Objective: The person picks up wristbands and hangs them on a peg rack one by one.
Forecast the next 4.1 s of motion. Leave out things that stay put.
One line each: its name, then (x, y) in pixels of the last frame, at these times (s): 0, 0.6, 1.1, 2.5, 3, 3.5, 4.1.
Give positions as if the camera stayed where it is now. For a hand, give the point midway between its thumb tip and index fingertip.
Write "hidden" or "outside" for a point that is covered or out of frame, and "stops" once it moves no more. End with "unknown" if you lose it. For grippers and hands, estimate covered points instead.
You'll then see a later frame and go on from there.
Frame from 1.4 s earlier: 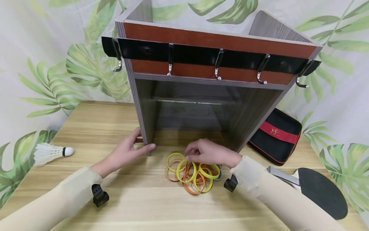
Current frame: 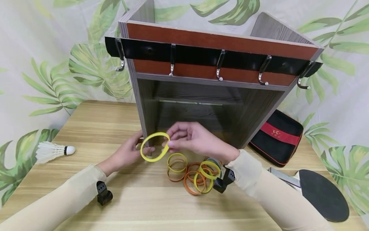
yellow wristband: (155, 147) (122, 99) (122, 78) (124, 84) stops
right hand: (161, 142) (138, 106) (135, 94) (162, 127) (196, 151) (204, 162) (204, 162)

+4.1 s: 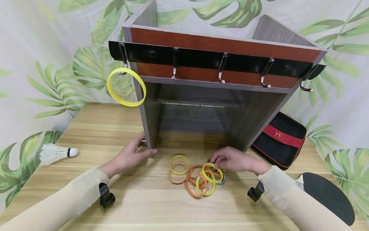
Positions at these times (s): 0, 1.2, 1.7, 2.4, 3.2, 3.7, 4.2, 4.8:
yellow wristband: (212, 173) (188, 144) (172, 115) (172, 91) stops
right hand: (206, 165) (191, 139) (180, 116) (178, 104) (176, 111) (187, 155) (197, 177) (197, 182)

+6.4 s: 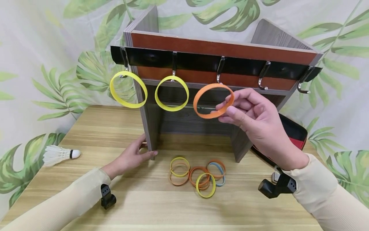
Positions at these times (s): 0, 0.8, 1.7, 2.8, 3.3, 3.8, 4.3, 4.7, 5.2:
yellow wristband: (206, 185) (206, 185) (206, 185) (206, 186) (207, 190) (211, 162) (239, 120) (257, 99) (252, 99)
right hand: (219, 107) (219, 107) (198, 158) (198, 175) (204, 180) (214, 156) (244, 120) (259, 106) (252, 107)

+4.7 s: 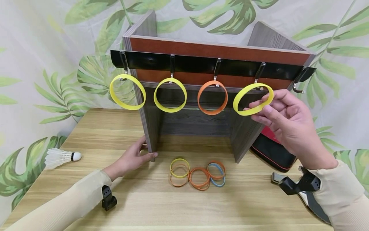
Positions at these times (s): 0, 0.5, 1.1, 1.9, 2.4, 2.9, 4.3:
orange wristband: (216, 171) (216, 171) (216, 171) (221, 167) (219, 171) (219, 172) (240, 152)
right hand: (255, 106) (249, 107) (225, 129) (212, 162) (211, 163) (211, 165) (244, 148)

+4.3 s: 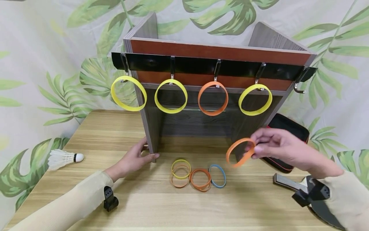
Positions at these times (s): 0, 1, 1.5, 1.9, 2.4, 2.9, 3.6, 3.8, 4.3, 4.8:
orange wristband: (241, 152) (291, 100) stops
orange wristband: (180, 178) (180, 178) (180, 178) (180, 178) (180, 178) (180, 178) (180, 178) (180, 178) (181, 178) (170, 174)
right hand: (245, 148) (290, 106) (283, 111) (268, 127) (217, 154) (183, 160) (175, 165) (176, 166) (177, 167) (169, 165)

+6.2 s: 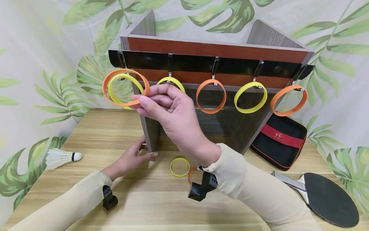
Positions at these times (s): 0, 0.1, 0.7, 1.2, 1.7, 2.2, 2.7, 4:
yellow wristband: (180, 167) (180, 167) (180, 167) (180, 167) (180, 167) (180, 167) (180, 167) (173, 163)
right hand: (138, 99) (137, 98) (137, 105) (137, 118) (150, 145) (173, 152) (176, 160) (174, 156)

